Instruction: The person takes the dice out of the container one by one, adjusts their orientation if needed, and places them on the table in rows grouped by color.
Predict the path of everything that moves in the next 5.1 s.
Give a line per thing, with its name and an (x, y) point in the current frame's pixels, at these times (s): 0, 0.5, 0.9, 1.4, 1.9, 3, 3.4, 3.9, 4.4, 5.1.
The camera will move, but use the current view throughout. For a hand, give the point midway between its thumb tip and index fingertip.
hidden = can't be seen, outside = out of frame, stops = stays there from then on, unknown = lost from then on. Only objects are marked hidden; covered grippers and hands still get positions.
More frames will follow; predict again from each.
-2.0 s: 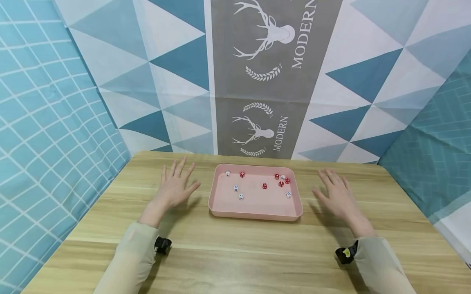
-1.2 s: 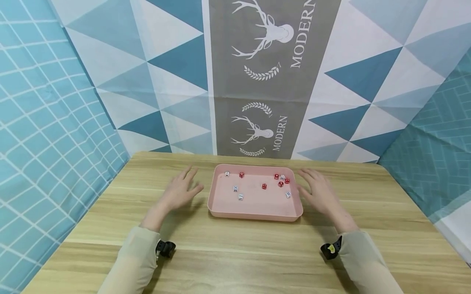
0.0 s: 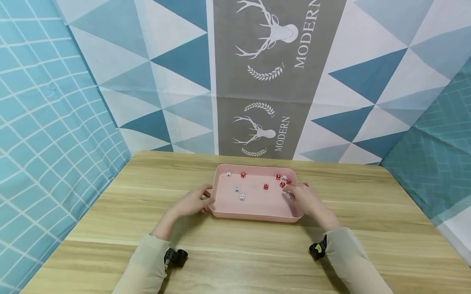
white die: (289, 195) (289, 196) (290, 197) (288, 199) (281, 201) (267, 205) (259, 209) (249, 219) (239, 227) (225, 238)
right hand: (283, 195) (284, 199) (284, 200) (282, 201) (272, 202) (259, 208) (252, 211) (241, 221) (230, 231) (218, 242)

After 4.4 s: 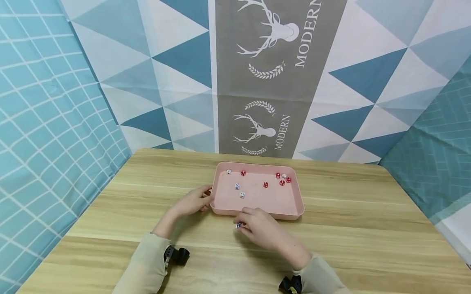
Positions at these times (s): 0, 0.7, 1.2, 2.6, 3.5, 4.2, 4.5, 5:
white die: (239, 225) (225, 235) (221, 240) stops
right hand: (230, 228) (218, 239) (214, 246) (220, 224) (235, 196) (235, 198) (236, 199) (239, 203)

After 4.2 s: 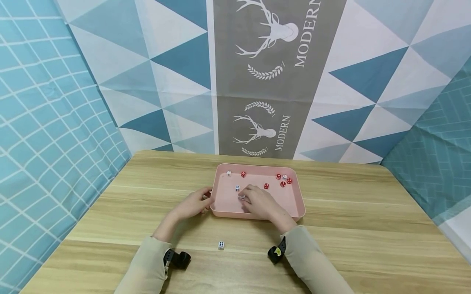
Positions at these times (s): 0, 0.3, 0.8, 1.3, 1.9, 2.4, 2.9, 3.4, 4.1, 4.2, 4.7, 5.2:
white die: (243, 197) (244, 198) (244, 202) (245, 203) (245, 206) (247, 210) (247, 216) (242, 223) (236, 234) (236, 236) (233, 242) (233, 245)
right hand: (235, 200) (236, 201) (240, 205) (240, 205) (239, 207) (240, 212) (239, 219) (235, 226) (231, 237) (230, 239) (227, 245) (227, 250)

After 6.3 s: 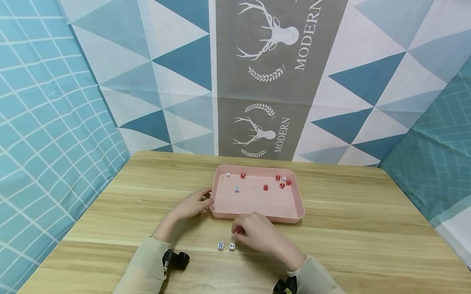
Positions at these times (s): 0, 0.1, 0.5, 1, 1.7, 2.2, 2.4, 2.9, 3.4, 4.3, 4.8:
white die: (237, 189) (237, 189) (237, 189) (237, 189) (237, 190) (238, 195) (240, 197) (243, 200) (246, 204) (249, 211) (248, 225)
right hand: (230, 237) (230, 233) (232, 215) (234, 198) (230, 192) (233, 196) (235, 198) (240, 203) (239, 203) (245, 212) (243, 228)

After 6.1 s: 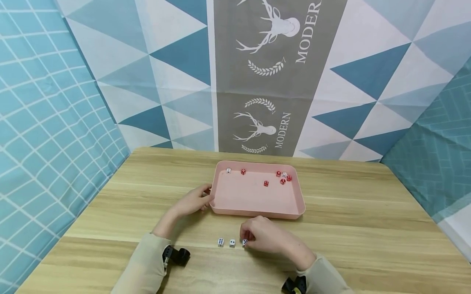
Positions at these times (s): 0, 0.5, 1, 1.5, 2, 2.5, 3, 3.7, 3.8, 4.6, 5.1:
white die: (285, 175) (285, 175) (285, 175) (285, 175) (285, 175) (285, 175) (284, 176) (284, 178) (284, 179) (286, 182) (286, 185)
right hand: (239, 245) (244, 236) (258, 211) (270, 197) (279, 183) (282, 178) (280, 176) (280, 183) stops

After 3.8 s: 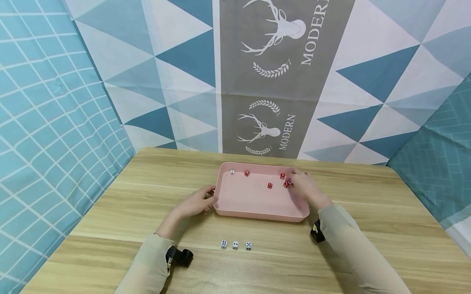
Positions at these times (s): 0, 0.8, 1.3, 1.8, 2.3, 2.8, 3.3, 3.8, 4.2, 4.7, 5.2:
white die: (288, 181) (290, 184) (290, 187) (287, 194) (285, 200) (280, 205) (274, 212) (266, 229) (263, 237) (261, 243) (261, 246)
right hand: (284, 186) (284, 186) (285, 189) (283, 196) (280, 201) (274, 205) (268, 215) (261, 233) (259, 242) (255, 248) (255, 249)

